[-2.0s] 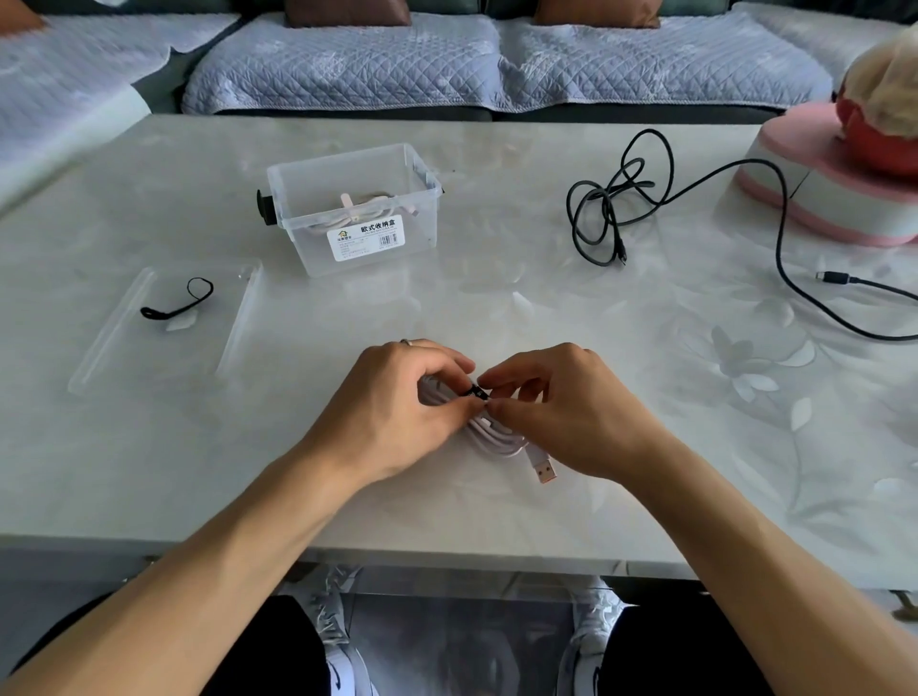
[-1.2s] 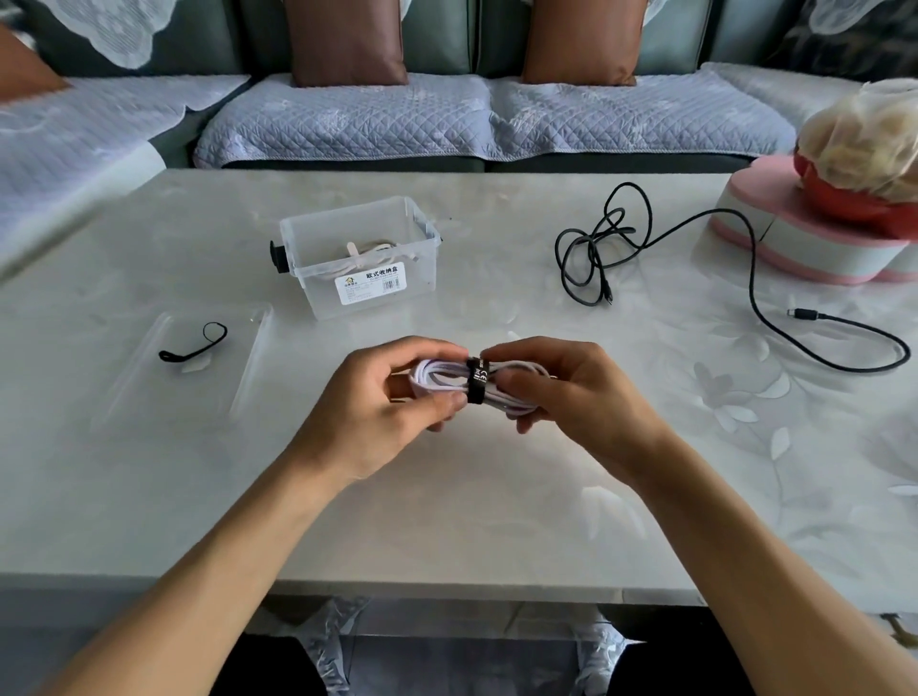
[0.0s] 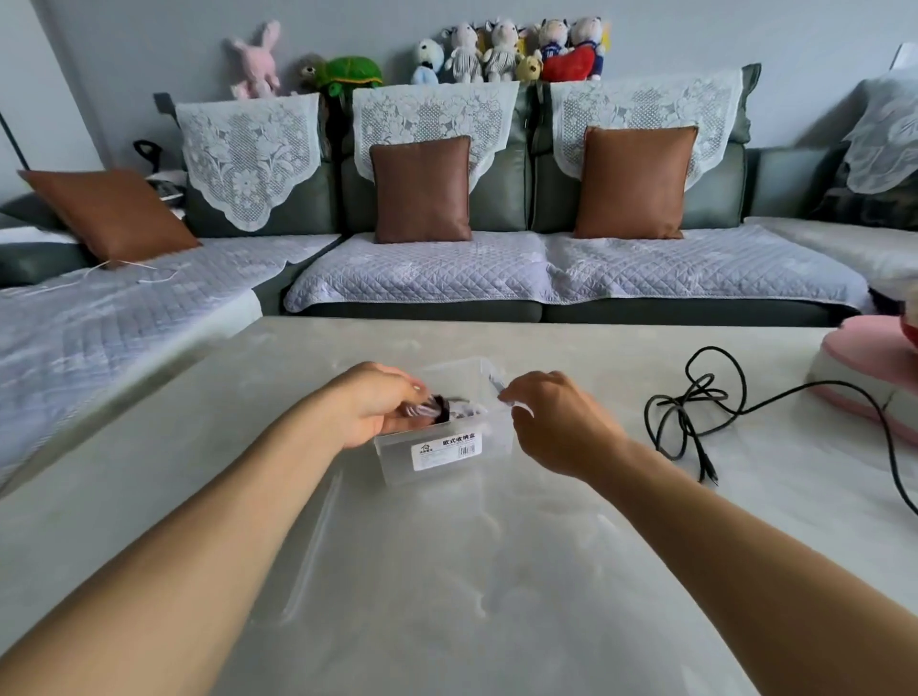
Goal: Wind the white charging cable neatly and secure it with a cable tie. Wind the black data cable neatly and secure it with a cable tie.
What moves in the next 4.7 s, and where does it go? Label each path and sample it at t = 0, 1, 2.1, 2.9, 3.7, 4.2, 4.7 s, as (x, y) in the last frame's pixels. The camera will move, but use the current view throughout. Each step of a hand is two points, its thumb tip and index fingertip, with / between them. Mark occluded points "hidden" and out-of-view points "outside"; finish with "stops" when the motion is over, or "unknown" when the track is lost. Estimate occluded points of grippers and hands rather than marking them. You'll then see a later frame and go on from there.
coiled white charging cable with tie: (442, 410) (437, 437) stops
black data cable: (706, 402) (706, 402) (687, 445) (580, 679) (560, 635) (597, 639) (633, 693)
left hand: (423, 401)/(429, 398) (427, 414)/(444, 409) (657, 447)/(671, 454) (394, 590)/(439, 610) (448, 503)/(481, 516) (499, 569)/(488, 506) (486, 585)/(476, 538)
right hand: (523, 408)/(499, 392) (527, 431)/(498, 402) (731, 538)/(716, 521) outside (578, 605)/(573, 595) (628, 531)/(615, 579) (622, 601)/(598, 594)

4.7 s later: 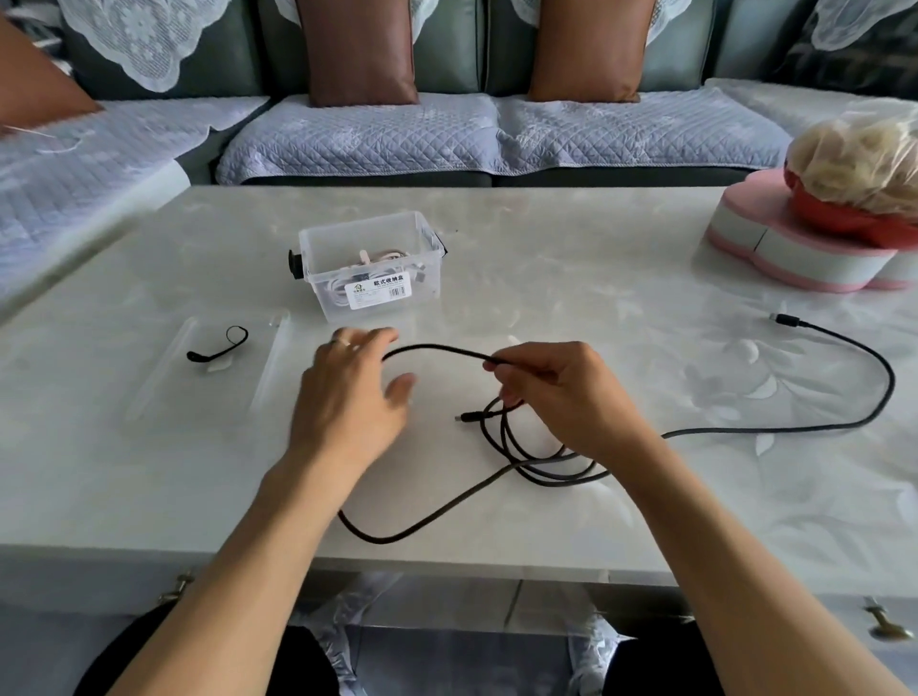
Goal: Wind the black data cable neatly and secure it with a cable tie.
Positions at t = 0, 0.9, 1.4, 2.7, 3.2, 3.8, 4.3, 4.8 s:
black data cable: (524, 452) (504, 438) (515, 445) (484, 399) (474, 439) (444, 450) (421, 573) (435, 517)
left hand: (407, 376)/(401, 347) (473, 409)/(482, 385) (488, 422)/(463, 436) (392, 311)/(408, 313) (385, 330)/(403, 343) outside/(40, 187) (284, 304)/(314, 337) (377, 379)/(386, 413)
right hand: (503, 372)/(487, 370) (504, 454)/(508, 447) (526, 391)/(524, 389) (522, 391)/(518, 381) (559, 376)/(541, 377) (632, 401)/(594, 399) (451, 321)/(440, 358) (387, 362)/(411, 303)

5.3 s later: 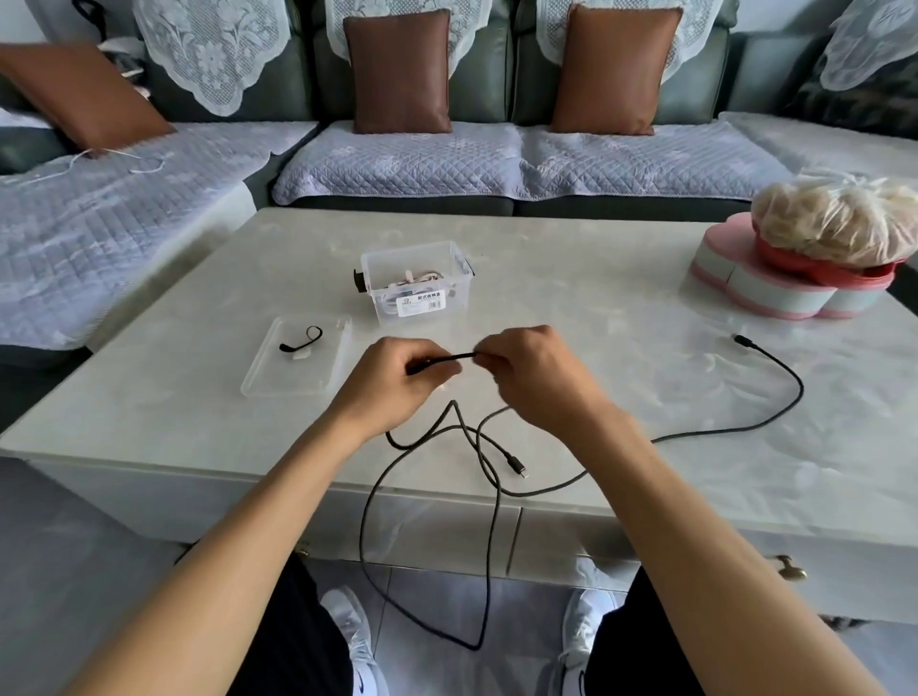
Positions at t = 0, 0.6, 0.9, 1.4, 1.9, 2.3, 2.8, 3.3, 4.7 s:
black data cable: (473, 438) (468, 451) (459, 496) (440, 518) (448, 553) (468, 535) (494, 433) (443, 367) (502, 395)
left hand: (445, 363)/(449, 374) (404, 375)/(412, 393) (429, 392)/(432, 415) (413, 434)/(416, 456) (406, 440)/(411, 459) (427, 416)/(432, 434) (349, 316)/(355, 341) (359, 323)/(355, 338) (479, 351)/(468, 352)
right hand: (501, 348)/(493, 353) (530, 366)/(534, 372) (477, 379)/(466, 383) (490, 413)/(472, 421) (464, 436)/(466, 457) (446, 405)/(451, 441) (442, 332)/(435, 361) (441, 365)/(448, 385) (488, 362)/(480, 382)

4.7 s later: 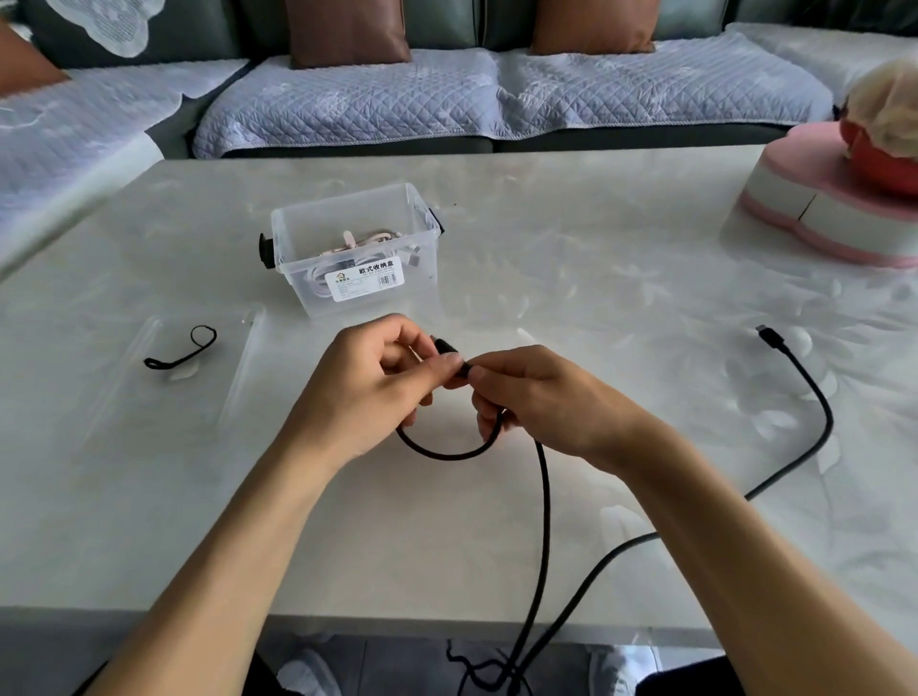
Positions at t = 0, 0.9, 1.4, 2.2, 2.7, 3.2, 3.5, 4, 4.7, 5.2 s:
black data cable: (502, 426) (508, 405) (469, 361) (492, 369) (476, 359) (456, 358) (468, 352) (484, 392) (440, 355) (454, 358)
left hand: (457, 356)/(441, 358) (446, 356)/(455, 384) (395, 321)/(412, 345) (405, 318)/(449, 346) (393, 330)/(425, 339) (367, 325)/(394, 317) (372, 335)/(403, 317) (435, 321)/(449, 372) (351, 304)/(387, 318) (365, 334)/(405, 323)
right hand: (475, 372)/(463, 404) (486, 335)/(460, 353) (481, 367)/(471, 386) (495, 329)/(474, 340) (489, 325)/(466, 340) (488, 366)/(479, 378) (501, 339)/(479, 348) (494, 336)/(461, 334) (471, 355)/(445, 377) (457, 350)/(431, 370)

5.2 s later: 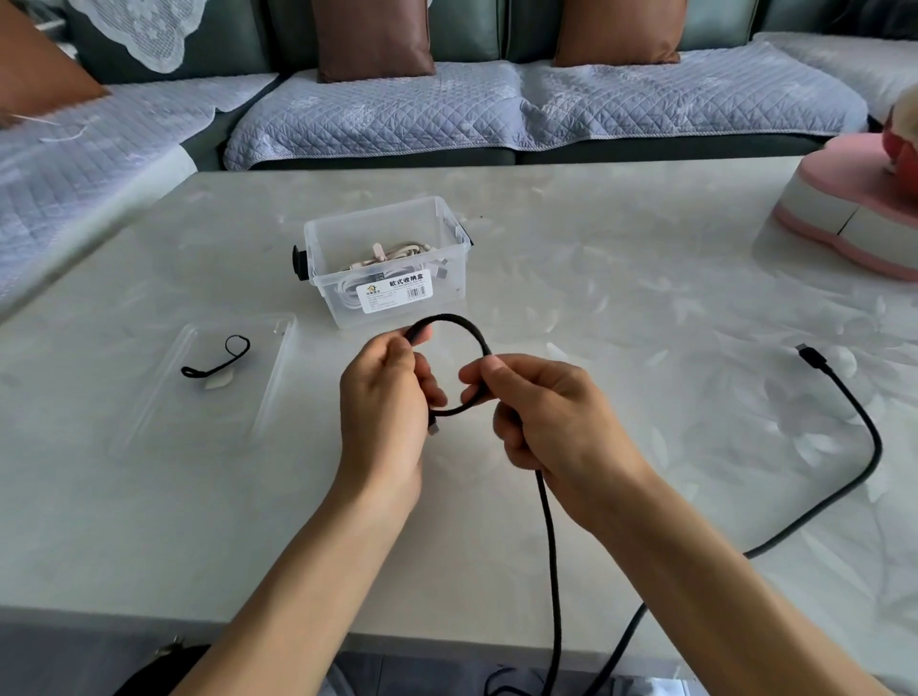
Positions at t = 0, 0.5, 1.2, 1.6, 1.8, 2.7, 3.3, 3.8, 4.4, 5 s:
black data cable: (485, 373) (507, 409) (485, 384) (497, 395) (510, 390) (469, 357) (499, 373) (503, 434) (505, 428) (526, 420)
left hand: (396, 347)/(435, 337) (450, 340)/(436, 375) (414, 313)/(385, 367) (448, 321)/(449, 367) (443, 332)/(491, 349) (384, 281)/(387, 337) (434, 324)/(442, 381) (463, 369)/(477, 390) (432, 341)/(464, 357) (465, 357)/(481, 389)
right hand: (488, 366)/(462, 385) (493, 364)/(472, 384) (472, 389)/(462, 410) (498, 357)/(498, 411) (518, 343)/(507, 392) (458, 428)/(456, 437) (504, 372)/(480, 373) (501, 384)/(474, 400) (502, 360)/(482, 389) (535, 337)/(508, 341)

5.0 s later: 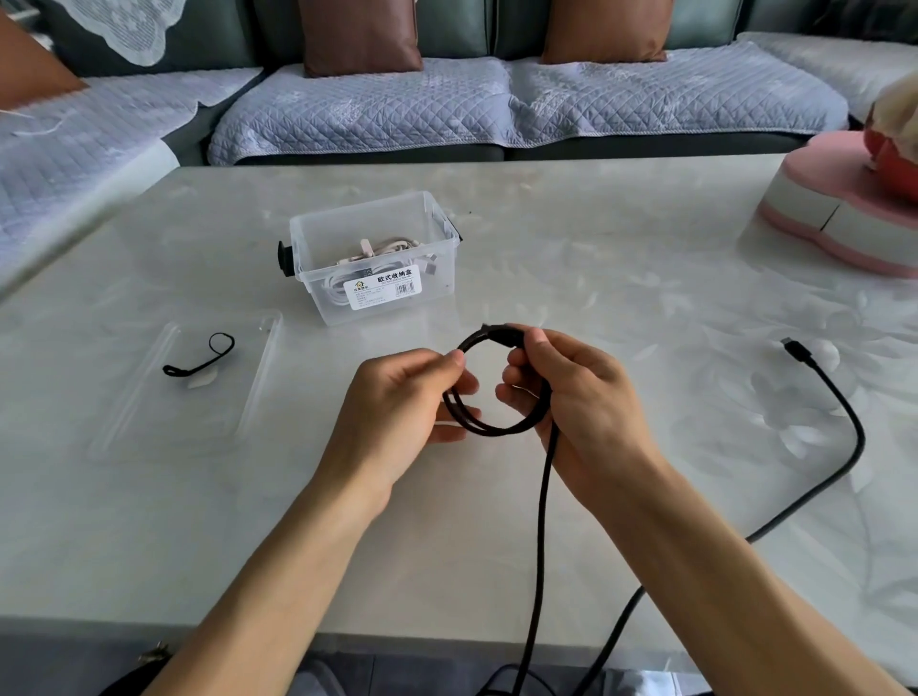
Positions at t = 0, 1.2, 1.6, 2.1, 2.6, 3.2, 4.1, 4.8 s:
black data cable: (516, 416) (516, 438) (515, 430) (502, 426) (500, 421) (492, 410) (490, 409) (494, 438)
left hand: (455, 353)/(471, 385) (458, 341)/(466, 374) (453, 342)/(467, 362) (411, 333)/(427, 336) (366, 324)/(381, 321) (427, 331)/(448, 363) (411, 351)/(407, 330) (431, 403)/(446, 395)
right hand: (525, 332)/(498, 337) (503, 349)/(485, 357) (503, 370)/(478, 368) (494, 364)/(473, 358) (498, 367)/(480, 356) (491, 372)/(476, 362) (504, 367)/(482, 386) (512, 383)/(492, 384)

